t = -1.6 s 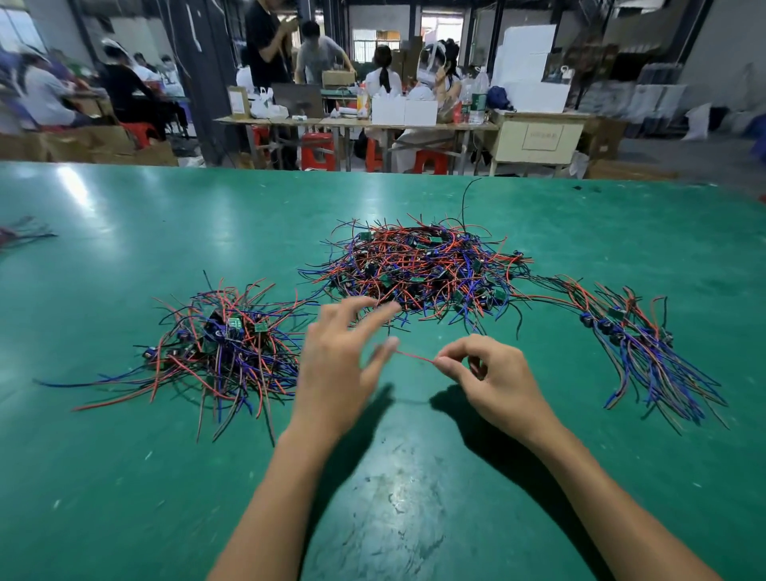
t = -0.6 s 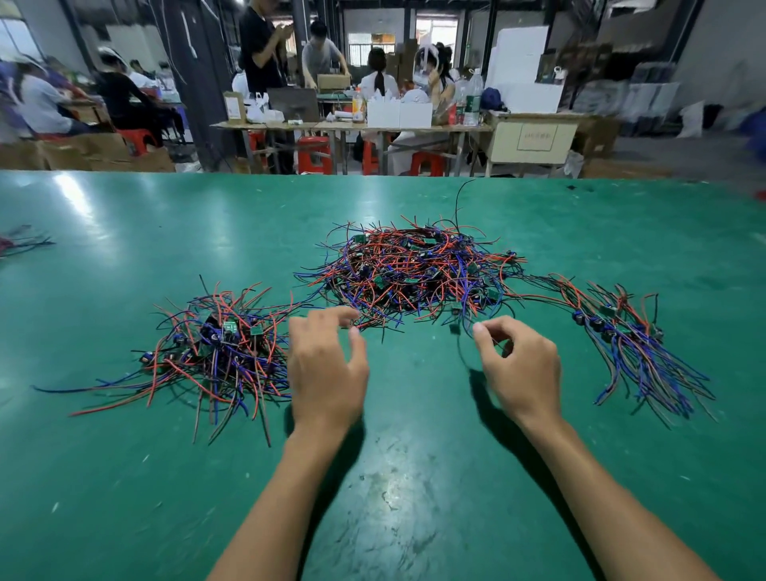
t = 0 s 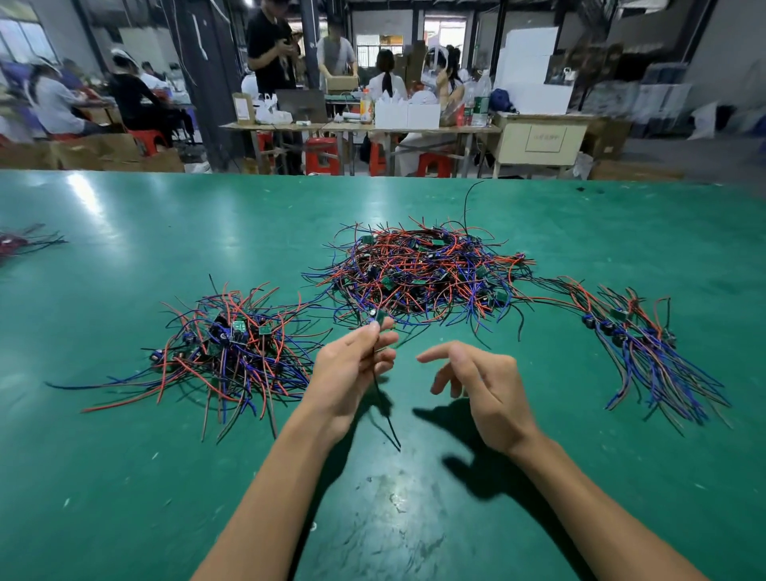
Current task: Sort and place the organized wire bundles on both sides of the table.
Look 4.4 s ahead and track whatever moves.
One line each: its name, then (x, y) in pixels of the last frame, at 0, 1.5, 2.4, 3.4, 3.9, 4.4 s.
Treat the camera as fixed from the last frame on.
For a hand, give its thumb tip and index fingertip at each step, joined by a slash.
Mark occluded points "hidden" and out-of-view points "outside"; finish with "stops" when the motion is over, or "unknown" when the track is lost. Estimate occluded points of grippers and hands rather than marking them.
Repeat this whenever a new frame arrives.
small circuit board with wires: (377, 316) (287, 308) hidden hidden hidden hidden
small circuit board with wires: hidden hidden (385, 323) (393, 321) (440, 310) (453, 315)
left hand: (377, 325)/(392, 325) (299, 304)/(307, 278) (382, 348)/(377, 316) (397, 321)/(391, 310) (449, 325)/(445, 302) (454, 327)/(447, 297)
right hand: (453, 348)/(423, 359) (449, 348)/(447, 336) (454, 319)/(450, 326) (464, 340)/(459, 331) (459, 320)/(440, 327) (481, 310)/(479, 296)

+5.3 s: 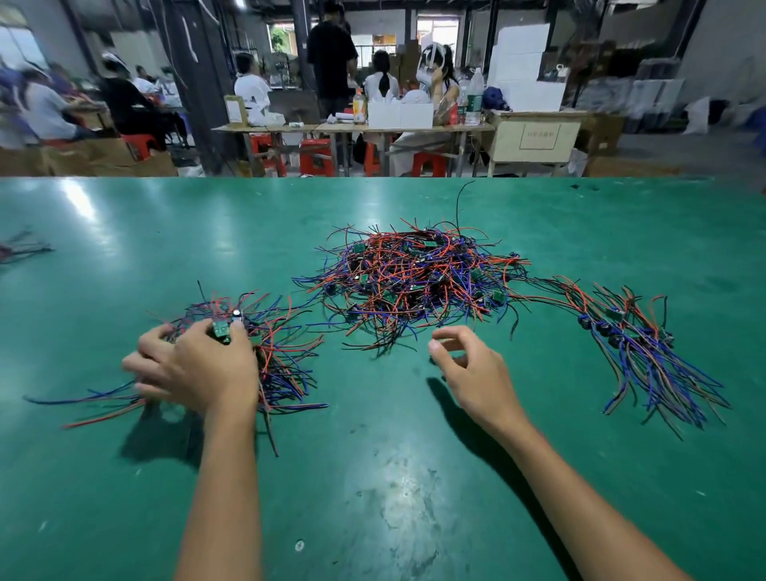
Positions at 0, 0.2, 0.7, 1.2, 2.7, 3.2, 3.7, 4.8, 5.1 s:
small circuit board with wires: (221, 329) (237, 337) hidden hidden hidden hidden hidden hidden hidden
small circuit board with wires: hidden hidden (395, 298) (404, 323) hidden hidden hidden hidden hidden
small circuit board with wires: hidden hidden hidden hidden hidden hidden hidden (390, 295) (410, 312)
loose pile of wired circuit boards: (233, 357) (233, 357) (233, 357) (233, 357) (233, 357) (211, 358) (191, 358) (198, 360) (198, 360)
left hand: (235, 320)/(206, 321) (254, 321)/(207, 332) (394, 347)/(391, 305) (414, 335)/(409, 315) (375, 330)/(372, 325) (285, 333)/(265, 329) (306, 308)/(295, 322) (378, 306)/(382, 295) (473, 368)/(492, 347)
right hand: (432, 340)/(432, 337) (409, 321)/(418, 291) (447, 322)/(438, 328) (508, 300)/(487, 305) (426, 368)/(418, 364) (426, 365)/(418, 363) (426, 365)/(417, 366) (422, 365)/(416, 359) (447, 378)/(433, 365)

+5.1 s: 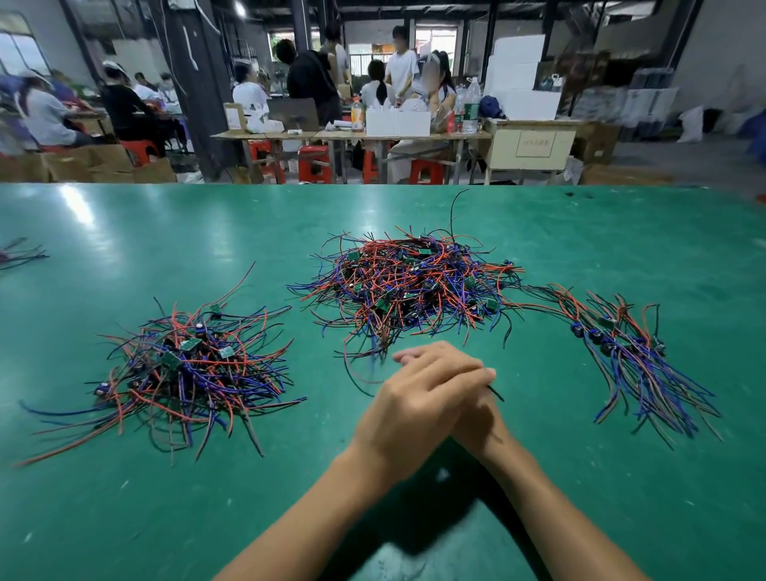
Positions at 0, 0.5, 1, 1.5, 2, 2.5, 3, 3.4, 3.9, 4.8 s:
small circuit board with wires: (402, 321) (437, 350) (400, 320) (196, 332) hidden hidden hidden hidden hidden hidden
small circuit board with wires: hidden hidden hidden hidden (359, 350) (380, 334) hidden hidden hidden hidden
small circuit board with wires: hidden hidden hidden hidden hidden hidden hidden hidden (371, 325) (398, 334)
left hand: (464, 377)/(482, 357) (427, 357)/(431, 359) (389, 323)/(407, 331) (196, 335)/(164, 342) (353, 349)/(351, 334) (386, 352)/(391, 322) (264, 282)/(279, 278) (354, 338)/(340, 316) (367, 320)/(370, 323) (396, 338)/(401, 337)
right hand: (440, 387)/(425, 374) (462, 317)/(446, 311) (424, 347)/(413, 334) (408, 381)/(399, 376) (385, 330)/(396, 350) (438, 337)/(431, 360) (434, 345)/(422, 355) (405, 373)/(399, 383) (402, 377)/(401, 364) (472, 318)/(494, 330)

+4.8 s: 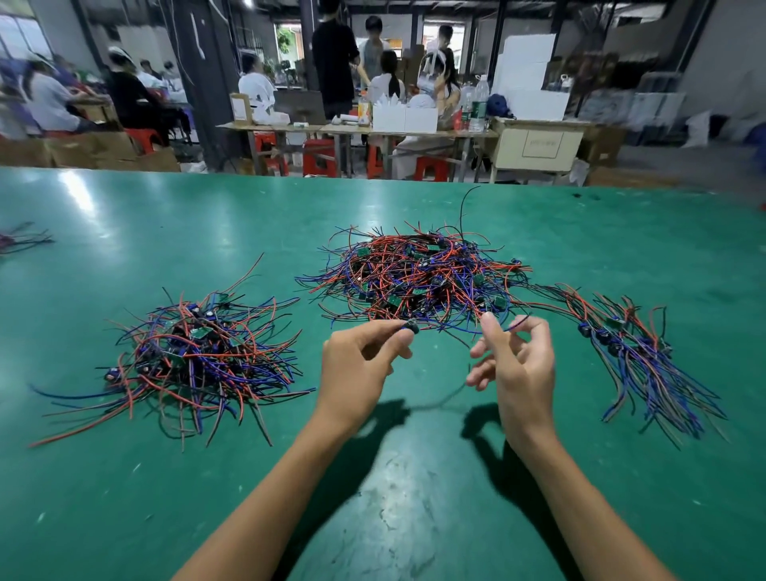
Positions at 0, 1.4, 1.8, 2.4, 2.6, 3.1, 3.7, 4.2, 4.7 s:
small circuit board with wires: hidden hidden (432, 364) (454, 344) (445, 335) (210, 317) hidden hidden hidden
small circuit board with wires: hidden hidden hidden hidden hidden hidden (369, 355) (450, 381) (287, 307)
left hand: (408, 331)/(413, 331) (364, 342)/(362, 342) (430, 365)/(431, 368) (438, 358)/(442, 365) (416, 332)/(427, 336) (218, 294)/(201, 305) (372, 346)/(367, 356) (448, 389)/(445, 402) (304, 273)/(305, 275)
right hand: (486, 313)/(507, 326) (412, 382)/(416, 344) (418, 377)/(415, 342) (501, 310)/(474, 323) (491, 313)/(463, 320) (442, 341)/(426, 338) (431, 358)/(417, 358) (444, 336)/(423, 345) (433, 347)/(419, 350)

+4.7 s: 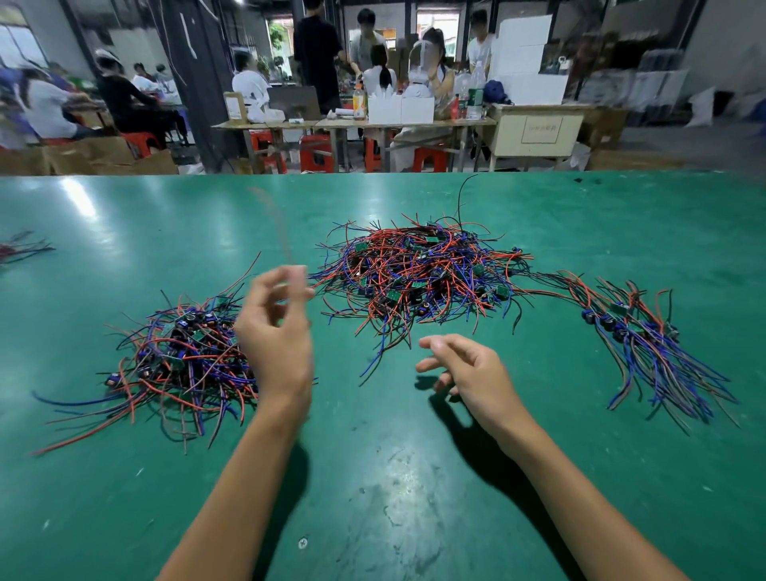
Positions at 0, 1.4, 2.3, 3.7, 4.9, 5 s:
small circuit board with wires: hidden (437, 336) (289, 250) hidden hidden hidden
small circuit board with wires: hidden hidden hidden (380, 322) (217, 302) (217, 302)
left hand: (298, 270)/(299, 272) (440, 359)/(434, 325) (289, 264)/(296, 263) (374, 302)/(386, 303) (382, 348)/(373, 359) (392, 342)/(390, 359)
right hand: (433, 340)/(419, 344) (494, 300)/(462, 321) (464, 315)/(438, 315) (434, 333)/(433, 335) (410, 373)/(404, 363) (412, 366)/(405, 363)

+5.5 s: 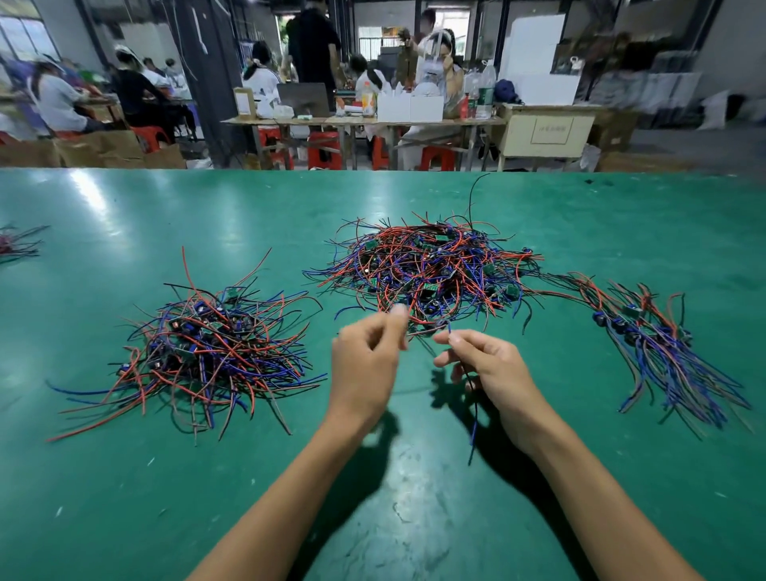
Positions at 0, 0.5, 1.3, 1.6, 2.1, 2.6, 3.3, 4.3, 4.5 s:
small circuit board with wires: (461, 365) (417, 357) (449, 337) (459, 328) (467, 335) (423, 371) (437, 403) (391, 318) (417, 324)
left hand: (405, 306)/(405, 351) (419, 325)/(425, 345) (439, 353)/(434, 338) (440, 356)/(450, 354) (437, 356)/(442, 372) (433, 356)/(448, 348) (449, 385)/(462, 400) (382, 303)/(398, 305) (406, 314)/(415, 311)
right hand: (447, 335)/(432, 341) (409, 365)/(402, 369) (464, 316)/(454, 309) (477, 312)/(473, 303) (474, 314)/(469, 310) (431, 337)/(425, 333) (466, 343)/(445, 340) (409, 350)/(418, 327) (442, 327)/(436, 324)

